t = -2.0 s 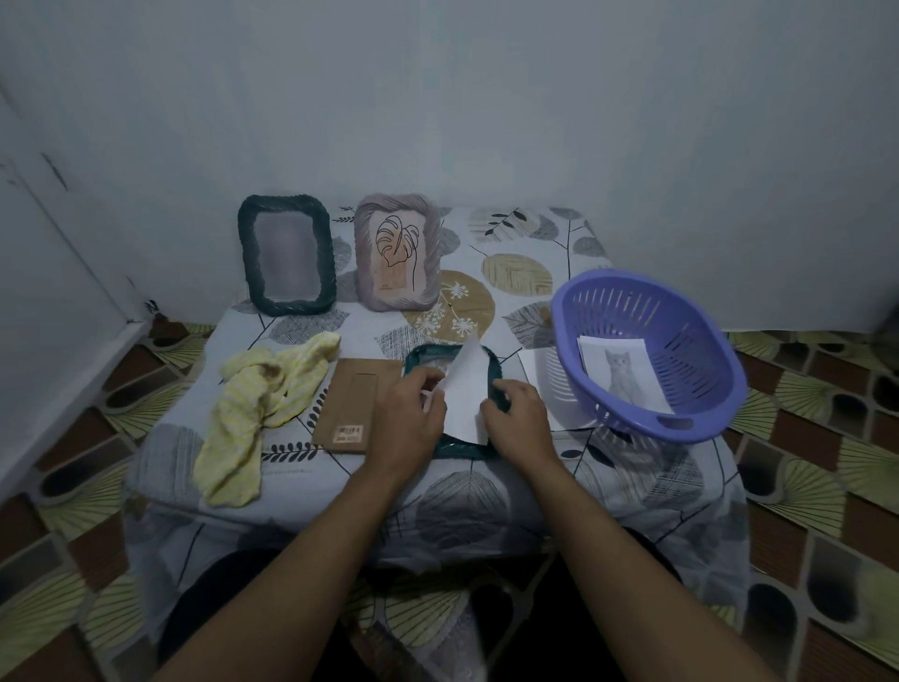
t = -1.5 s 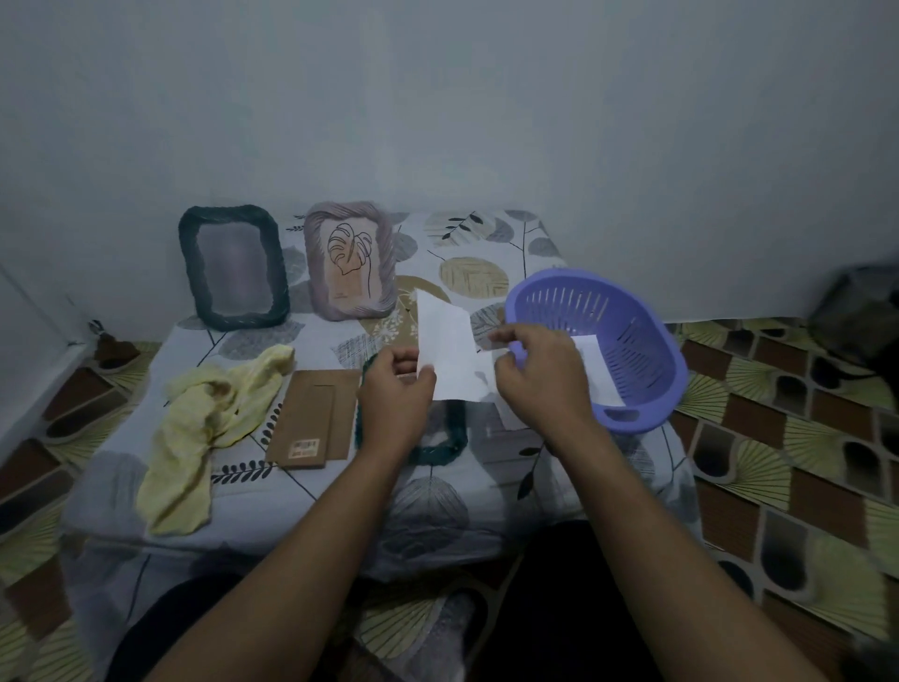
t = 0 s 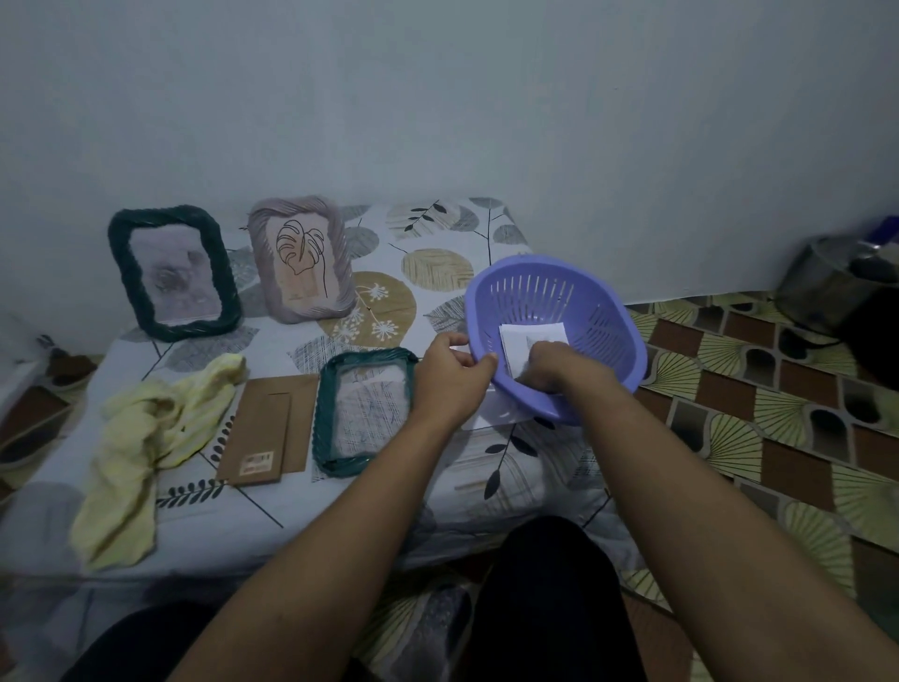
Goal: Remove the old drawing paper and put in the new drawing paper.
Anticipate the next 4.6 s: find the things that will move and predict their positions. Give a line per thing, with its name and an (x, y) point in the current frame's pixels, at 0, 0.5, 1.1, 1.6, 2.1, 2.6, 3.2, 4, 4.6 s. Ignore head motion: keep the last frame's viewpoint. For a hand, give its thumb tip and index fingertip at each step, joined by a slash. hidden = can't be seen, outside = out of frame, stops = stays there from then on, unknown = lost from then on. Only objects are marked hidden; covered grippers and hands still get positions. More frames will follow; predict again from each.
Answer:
white drawing paper: (487, 402) (468, 386) stops
paper with cat drawing: (534, 349) (530, 348) (459, 284) (330, 345) (369, 395) (371, 407) stops
left hand: (492, 350)/(469, 339) (492, 350)/(470, 339) (451, 324)/(438, 327) (355, 392)/(371, 377) (343, 413)/(334, 404) (345, 414)/(331, 409) (347, 408)/(333, 426) (347, 401)/(338, 398) (346, 399)/(336, 398)
right hand: (516, 383)/(532, 376) (525, 376)/(534, 371) (476, 302)/(487, 315) (358, 356)/(370, 369) (402, 407)/(411, 389) (402, 407)/(417, 378) (405, 409)/(415, 384) (406, 407)/(412, 383) (384, 414)/(389, 378)

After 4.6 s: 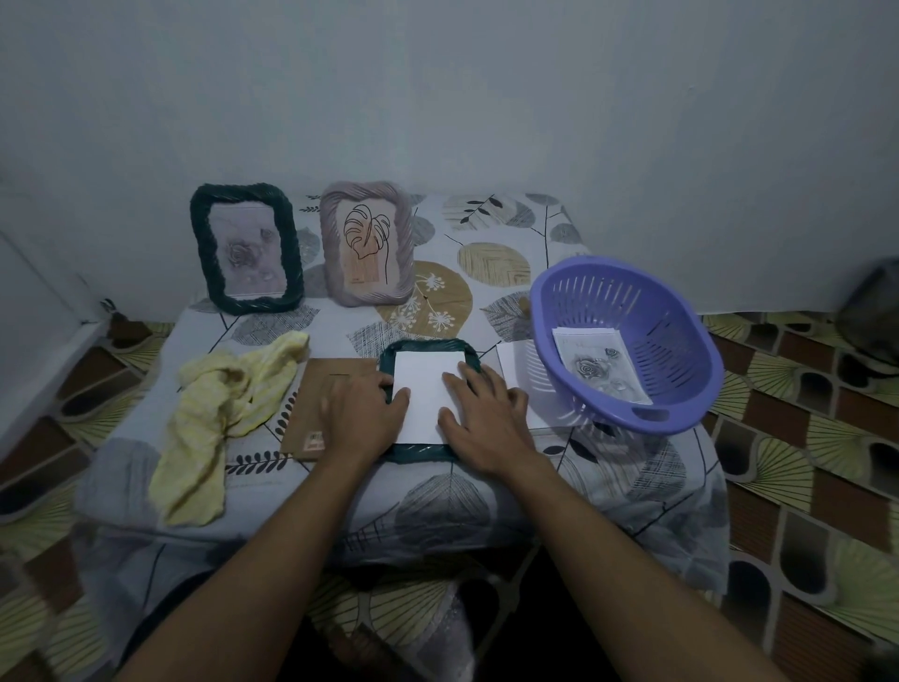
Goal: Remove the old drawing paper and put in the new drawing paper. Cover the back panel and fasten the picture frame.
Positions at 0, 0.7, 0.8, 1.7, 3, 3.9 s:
brown back panel: (323, 404) (335, 406) (335, 406) (326, 398) (434, 388) (431, 403)
left hand: (406, 387)/(395, 384) (333, 395)/(283, 395) (334, 397)/(286, 398) (349, 400)/(283, 374) (436, 388)/(411, 370) (430, 394)/(396, 377)
right hand: (443, 405)/(448, 370) (445, 407)/(451, 373) (445, 408)/(451, 373) (446, 409)/(452, 373) (466, 384)/(476, 380) (461, 394)/(470, 389)

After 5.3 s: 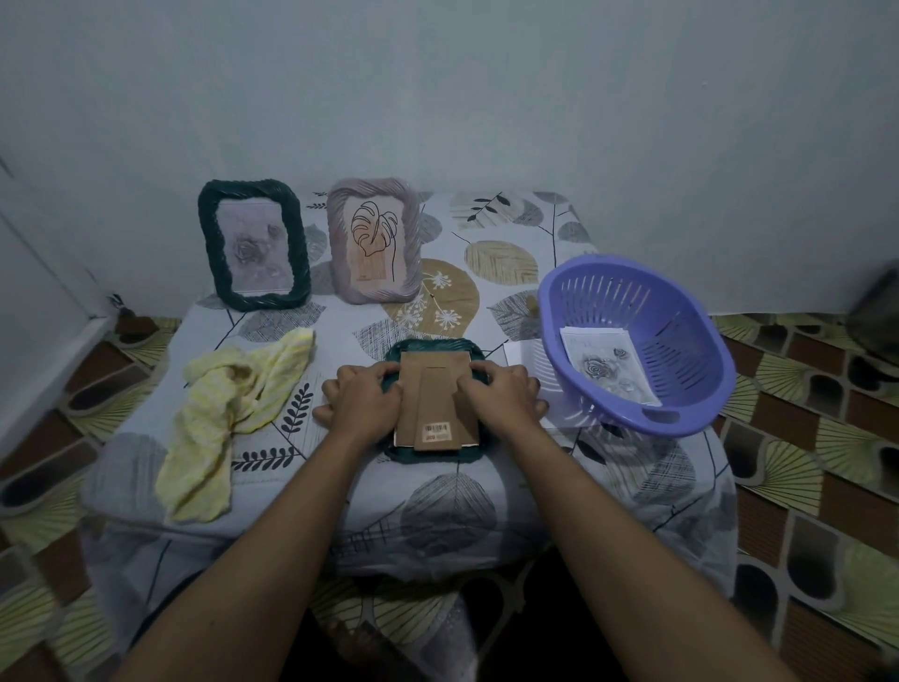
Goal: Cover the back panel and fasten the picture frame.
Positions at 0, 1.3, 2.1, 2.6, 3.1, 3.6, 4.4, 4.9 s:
left hand: (399, 378)/(399, 362) (411, 425)/(405, 424) (418, 381)/(397, 363) (410, 377)/(396, 365) (414, 378)/(393, 362) (400, 352)/(396, 337) (398, 358)/(395, 332) (420, 413)/(379, 363)
right hand: (463, 374)/(471, 362) (483, 407)/(482, 430) (469, 373)/(472, 361) (459, 387)/(470, 354) (437, 391)/(443, 359) stops

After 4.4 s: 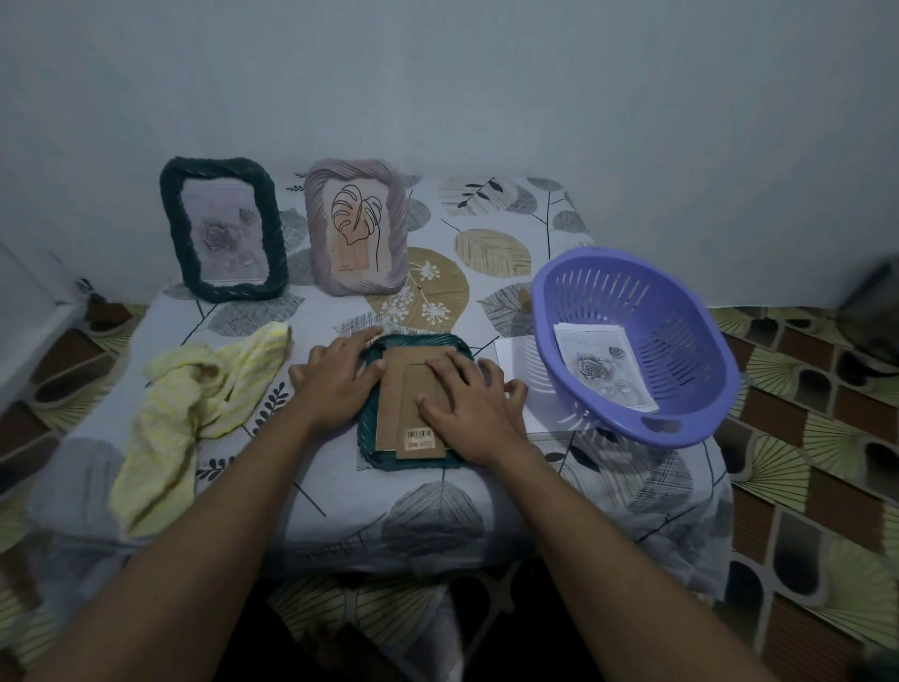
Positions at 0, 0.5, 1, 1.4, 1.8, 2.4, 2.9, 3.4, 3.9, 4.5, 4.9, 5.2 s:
left hand: (382, 356)/(379, 328) (403, 418)/(361, 361) stops
right hand: (421, 391)/(431, 358) (421, 392)/(428, 358) (441, 362)/(443, 344) (436, 362)/(459, 347) (429, 369)/(469, 343) (428, 371)/(464, 336) (427, 374)/(460, 337) (428, 370)/(469, 346) (428, 371)/(469, 346) (427, 372)/(462, 338) (427, 370)/(468, 345) (429, 369)/(466, 346)

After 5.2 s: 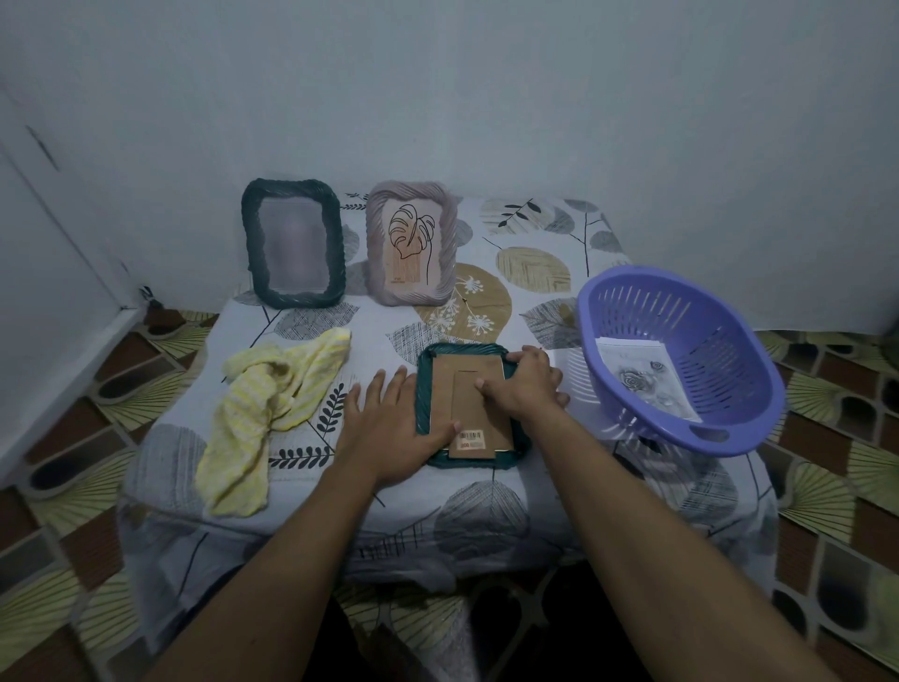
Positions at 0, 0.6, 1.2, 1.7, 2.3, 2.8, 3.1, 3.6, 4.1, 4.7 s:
left hand: (457, 418)/(415, 367) (457, 418)/(415, 367) (449, 408)/(415, 364) (440, 445)/(443, 416) (443, 450)/(436, 438) (447, 429)/(436, 437) (434, 400)/(412, 371) (460, 422)/(413, 376) stops
right hand: (477, 376)/(510, 355) (481, 378)/(513, 353) (476, 399)/(483, 363) (475, 401)/(483, 366) (476, 402)/(484, 366) (473, 402)/(483, 366) (474, 401)/(483, 367) (477, 400)/(480, 366) (511, 438)/(521, 432) (510, 443)/(517, 452)

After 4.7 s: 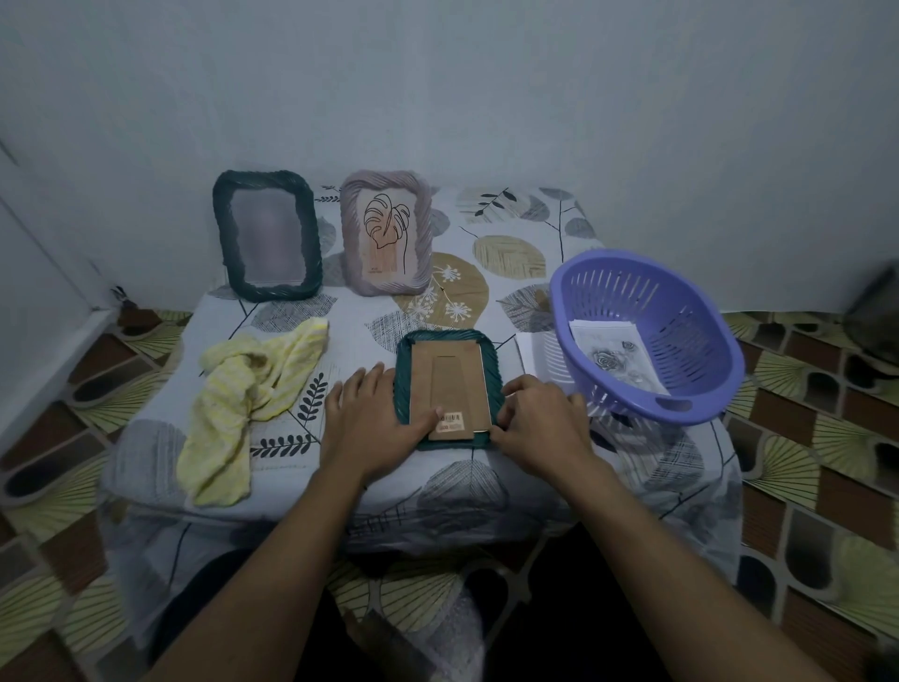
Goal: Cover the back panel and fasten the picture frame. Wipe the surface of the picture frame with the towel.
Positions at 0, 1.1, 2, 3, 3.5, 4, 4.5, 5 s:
paper with cat drawing: hidden hidden hidden (429, 376) (427, 353) (408, 318) (437, 300) (470, 289)
dark green picture frame: (448, 388) (449, 389) (380, 365) (430, 378) (425, 365) (417, 341) (448, 326) (462, 313)
brown back panel: (449, 388) (449, 389) (383, 368) hidden hidden hidden hidden hidden
yellow towel: (240, 392) (240, 392) (240, 392) (235, 393) (351, 487) (349, 432) (386, 418) (415, 437)
left hand: (437, 405)/(396, 365) (438, 404)/(396, 367) (362, 333)/(367, 318) (293, 371)/(294, 381) (412, 333)/(425, 340) (389, 327)/(353, 278) (412, 307)/(391, 251) (452, 365)/(440, 293)
right hand: (488, 423)/(495, 432) (507, 392)/(494, 374) (387, 385)/(393, 356) (473, 338)/(425, 345) (457, 332)/(409, 336) (430, 336)/(388, 342) (461, 320)/(418, 323) (506, 290)/(445, 289)

